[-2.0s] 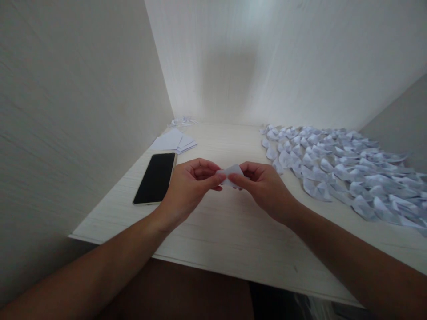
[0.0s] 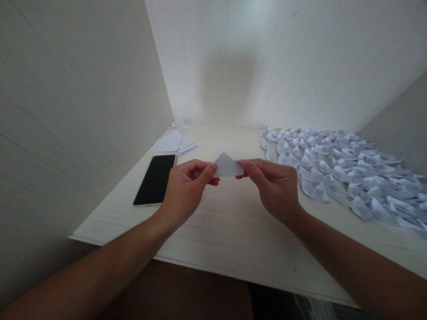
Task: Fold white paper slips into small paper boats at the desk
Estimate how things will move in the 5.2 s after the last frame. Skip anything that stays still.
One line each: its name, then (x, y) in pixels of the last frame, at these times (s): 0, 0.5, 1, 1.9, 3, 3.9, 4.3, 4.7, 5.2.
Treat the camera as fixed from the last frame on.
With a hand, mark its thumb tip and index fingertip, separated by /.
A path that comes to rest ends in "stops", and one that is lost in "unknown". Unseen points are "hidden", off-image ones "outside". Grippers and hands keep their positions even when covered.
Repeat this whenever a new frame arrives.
folded white paper slip: (227, 166) (228, 169) (229, 171) (234, 171) (231, 161) (225, 165) (228, 165) stops
left hand: (220, 163)/(217, 169) (223, 167)/(219, 172) (224, 169)/(212, 169) (226, 182)/(225, 173) (225, 176)/(221, 172) (228, 174)/(216, 163) (230, 172)/(221, 165) (232, 175)/(222, 164) (226, 166)/(218, 165)
right hand: (240, 163)/(234, 166) (232, 169)/(237, 165) (232, 170)/(236, 164) (243, 169)/(245, 167) (238, 168)/(239, 167) (231, 171)/(238, 165) (231, 170)/(235, 164) (232, 172)/(234, 165) (238, 165)/(242, 166)

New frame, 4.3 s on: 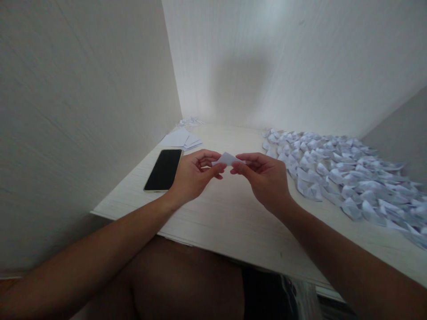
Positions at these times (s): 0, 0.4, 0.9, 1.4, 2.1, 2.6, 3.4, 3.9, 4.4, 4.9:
folded white paper slip: (228, 159) (229, 160) (230, 158) (231, 165) (222, 177) (223, 176) (222, 182) (230, 190) (229, 174) (240, 166)
left hand: (229, 165)/(222, 159) (231, 167)/(223, 158) (226, 159)/(220, 159) (218, 162)/(218, 162) (216, 173)/(219, 172) (216, 172)/(222, 172) (214, 181)/(226, 182) (224, 186)/(221, 194) (224, 163)/(222, 175) (236, 155)/(231, 167)
right hand: (230, 163)/(235, 159) (231, 164)/(233, 160) (236, 159)/(240, 162) (249, 165)/(243, 163) (231, 175)/(229, 174) (233, 172)/(225, 175) (227, 178)/(225, 179) (237, 193)/(237, 197) (239, 172)/(240, 179) (250, 161)/(247, 169)

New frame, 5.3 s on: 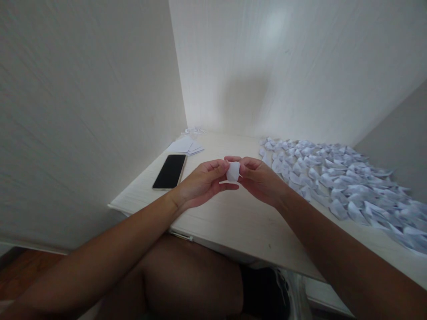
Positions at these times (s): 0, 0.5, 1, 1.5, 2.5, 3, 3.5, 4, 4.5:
folded white paper slip: (234, 172) (230, 176) (222, 168) (222, 173) (224, 173) (225, 172) (224, 172) (226, 170) (230, 171)
left hand: (231, 161)/(236, 168) (229, 166)/(228, 169) (226, 174)/(224, 162) (225, 172)/(222, 167) (221, 173)/(223, 175) (222, 170)/(222, 172) (223, 169)/(219, 169) (225, 169)/(221, 166) (229, 169)/(223, 168)
right hand: (239, 167)/(236, 169) (235, 162)/(232, 165) (224, 172)/(227, 167) (223, 171)/(227, 169) (220, 174)/(228, 170) (221, 175)/(223, 168) (220, 175)/(223, 182) stops

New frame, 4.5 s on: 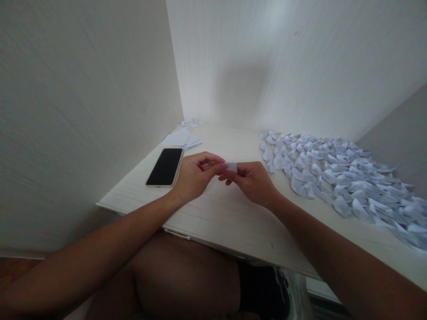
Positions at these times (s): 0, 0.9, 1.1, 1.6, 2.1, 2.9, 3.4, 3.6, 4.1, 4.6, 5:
left hand: (230, 165)/(223, 164) (233, 168)/(222, 173) (235, 172)/(223, 175) (234, 172)/(222, 164) (226, 175)/(224, 165) (224, 174)/(224, 159) (224, 168)/(223, 161) (224, 168)/(222, 162) (224, 169)/(223, 165) (228, 166)/(219, 161) (227, 167)/(219, 160)
right hand: (219, 171)/(220, 178) (227, 165)/(225, 177) (229, 166)/(226, 175) (230, 159)/(239, 155) (227, 169)/(230, 161) (226, 167)/(225, 159) (230, 162)/(227, 162) (229, 163)/(229, 161) (227, 164)/(228, 164) stops

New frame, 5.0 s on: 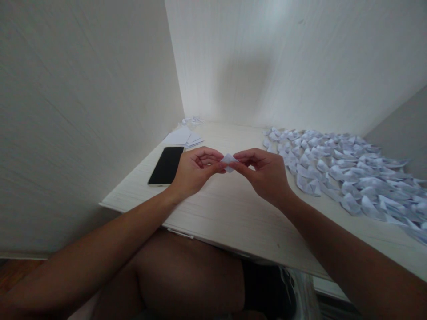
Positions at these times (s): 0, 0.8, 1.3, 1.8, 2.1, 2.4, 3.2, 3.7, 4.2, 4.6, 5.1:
folded white paper slip: (229, 162) (228, 167) (226, 172) (227, 169) (228, 166) (226, 163) (227, 162) (227, 163) (227, 165) (229, 167) (230, 168)
left hand: (230, 164)/(221, 158) (234, 167)/(219, 163) (233, 174)/(221, 164) (230, 168)/(217, 160) (231, 173)/(226, 165) (227, 171)/(226, 158) (231, 165)/(229, 158) (231, 163)/(228, 161) (232, 163)/(228, 163) (233, 166)/(230, 165) (235, 167)/(229, 166)
right hand: (227, 162)/(231, 158) (229, 164)/(234, 157) (227, 171)/(233, 163) (228, 168)/(237, 162) (230, 164)/(235, 163) (228, 169)/(228, 160) (228, 161)/(228, 160) (229, 162)/(229, 165) (226, 163)/(230, 168) (228, 162)/(232, 172) (228, 163)/(233, 172)

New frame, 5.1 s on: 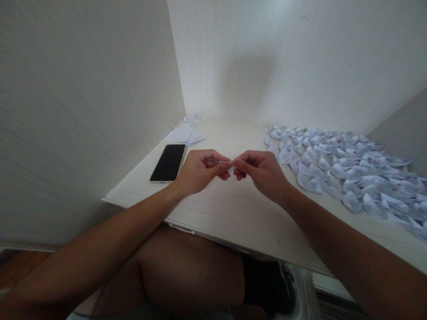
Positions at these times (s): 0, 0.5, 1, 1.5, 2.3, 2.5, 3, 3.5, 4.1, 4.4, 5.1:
folded white paper slip: (231, 165) (232, 159) (230, 155) (230, 155) (228, 158) (228, 158) (229, 164) stops
left hand: (236, 163)/(230, 164) (230, 162)/(230, 153) (226, 154)/(225, 149) (226, 153)/(224, 150) (224, 157)/(225, 151) (222, 158)/(225, 151) (226, 164)/(227, 157) (225, 166)/(226, 158) (230, 166)/(226, 163) (232, 163)/(225, 161) (227, 163)/(222, 174)
right hand: (229, 160)/(234, 169) (234, 157)/(238, 163) (233, 159)/(235, 161) (234, 156)/(234, 153) (234, 157)/(234, 154) (235, 158)/(235, 154) (231, 162)/(231, 157) (231, 166)/(231, 157) (230, 165)/(231, 161) (227, 162)/(228, 162) (232, 166)/(227, 168)

